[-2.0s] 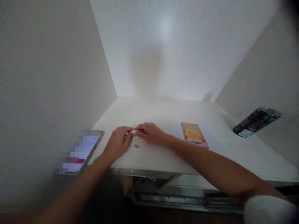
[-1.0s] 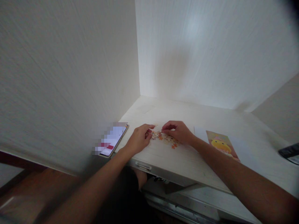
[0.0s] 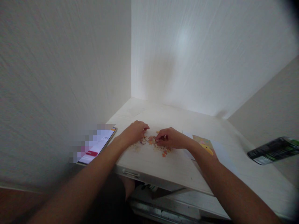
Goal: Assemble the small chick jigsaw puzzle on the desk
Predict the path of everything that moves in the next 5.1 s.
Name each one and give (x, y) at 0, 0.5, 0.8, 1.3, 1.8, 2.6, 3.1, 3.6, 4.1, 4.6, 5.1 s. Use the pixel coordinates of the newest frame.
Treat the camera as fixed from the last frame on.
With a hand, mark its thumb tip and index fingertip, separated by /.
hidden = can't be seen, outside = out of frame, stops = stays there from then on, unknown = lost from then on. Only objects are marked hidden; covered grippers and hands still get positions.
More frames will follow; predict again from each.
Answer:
pile of small jigsaw puzzle pieces: (153, 142) (153, 143) (156, 143) (158, 143) (158, 143) (158, 142) (160, 143) (161, 145) (160, 145) (164, 147) (164, 147)
left hand: (145, 130)/(149, 130) (142, 129)/(145, 131) (145, 132)/(151, 130) (151, 137)/(152, 138) (150, 138)/(150, 140) (146, 132)/(144, 135) (155, 134)/(155, 134) (158, 132)/(159, 134) (156, 131)/(159, 132) (166, 139)/(164, 139) (161, 138)/(163, 140)
right hand: (158, 144)/(155, 142) (157, 136)/(155, 137) (159, 134)/(156, 134) (161, 134)/(156, 132) (161, 138)/(159, 136) (163, 130)/(163, 131) (164, 129)/(163, 129) (165, 140)/(163, 135) (167, 134)/(165, 132) (166, 129)/(163, 127) (166, 129)/(162, 129)

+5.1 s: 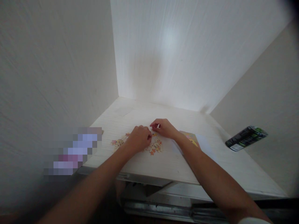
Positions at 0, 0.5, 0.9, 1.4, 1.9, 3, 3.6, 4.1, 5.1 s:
pile of small jigsaw puzzle pieces: (153, 145) (153, 144) (151, 143) (150, 144) (151, 145) (151, 146) (152, 146) (135, 139) (139, 140)
left hand: (150, 137)/(151, 139) (150, 137)/(152, 136) (149, 135)/(151, 133) (144, 134)/(147, 135) (147, 141)/(149, 144) (148, 142)/(148, 147) (149, 142)/(149, 145) (158, 147)/(155, 149) (127, 130)/(126, 131)
right hand: (154, 128)/(150, 127) (162, 140)/(158, 138) (161, 133)/(159, 132) (159, 143)/(155, 141) (162, 145)/(157, 143) (162, 145)/(159, 142) (161, 141)/(160, 139) (166, 146)/(162, 141) (153, 144)/(152, 145)

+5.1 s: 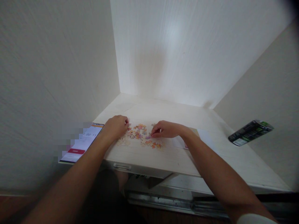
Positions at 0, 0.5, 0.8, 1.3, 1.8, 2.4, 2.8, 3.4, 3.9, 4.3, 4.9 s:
pile of small jigsaw puzzle pieces: (140, 134) (150, 136) (151, 137) (150, 138) (144, 134) (145, 135) (135, 134) (138, 135) (140, 136) stops
left hand: (128, 124)/(127, 125) (146, 145)/(149, 146) (146, 141)/(147, 145) (145, 135)/(148, 136) (139, 141)/(140, 141) (131, 144)/(137, 145) (123, 142)/(126, 138) (128, 142)/(129, 143) (129, 142)/(132, 140) (132, 134)/(133, 132) (133, 135)/(135, 137)
right hand: (153, 137)/(152, 139) (160, 145)/(158, 140) (160, 144)/(157, 141) (159, 141)/(158, 140) (150, 146)/(149, 143) (153, 137)/(150, 134) (144, 148)/(143, 144) (146, 141)/(142, 143) (148, 137)/(145, 135) (149, 135)/(145, 135) (143, 139)/(140, 137)

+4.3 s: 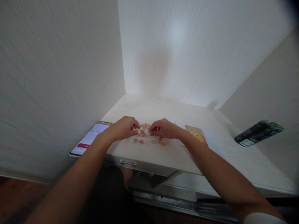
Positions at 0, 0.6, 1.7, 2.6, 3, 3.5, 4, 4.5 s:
left hand: (137, 132)/(139, 130) (138, 133)/(140, 135) (135, 126)/(138, 128) (141, 131)/(144, 132) (143, 129)/(145, 131) (129, 133)/(129, 132) stops
right hand: (153, 134)/(150, 133) (148, 137)/(145, 135) (150, 137)/(150, 138) (149, 131)/(148, 132) stops

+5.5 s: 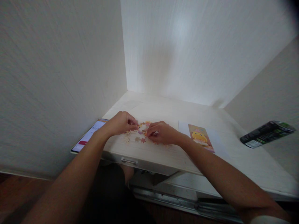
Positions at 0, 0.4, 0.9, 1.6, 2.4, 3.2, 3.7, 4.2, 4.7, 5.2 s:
left hand: (138, 128)/(137, 129) (125, 122)/(125, 125) (129, 125)/(131, 127) (131, 127)/(133, 129) (127, 124)/(131, 125) (129, 129)/(133, 132) (128, 129)/(131, 130) (128, 130)/(130, 132) (128, 130)/(131, 131) (127, 133)/(132, 135)
right hand: (151, 137)/(149, 140) (150, 144)/(150, 143) (150, 142)/(148, 144) (150, 135)/(148, 137) (152, 125)/(150, 126) stops

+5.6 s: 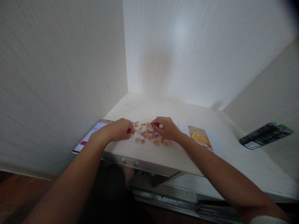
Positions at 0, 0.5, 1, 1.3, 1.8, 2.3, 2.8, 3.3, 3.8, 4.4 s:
pile of small jigsaw puzzle pieces: (146, 133) (146, 133) (146, 133) (146, 133) (146, 133) (147, 133) (141, 130) (143, 131) (144, 131) (155, 135)
left hand: (128, 136)/(133, 135) (133, 132)/(137, 134) (127, 136)/(130, 137) (129, 134)/(131, 136) (131, 136)/(133, 133) (129, 134)/(133, 136) (160, 143)/(160, 142) (166, 143)/(166, 144) (165, 143)/(167, 143) (149, 128)/(152, 127)
right hand: (153, 125)/(151, 127) (152, 126)/(151, 127) (153, 126)/(151, 127) (153, 126)/(151, 127) (155, 127)/(154, 129) (167, 145)/(165, 142) (172, 146)/(171, 140) (172, 136)/(168, 136) (176, 144)/(174, 143) (162, 123)/(162, 124)

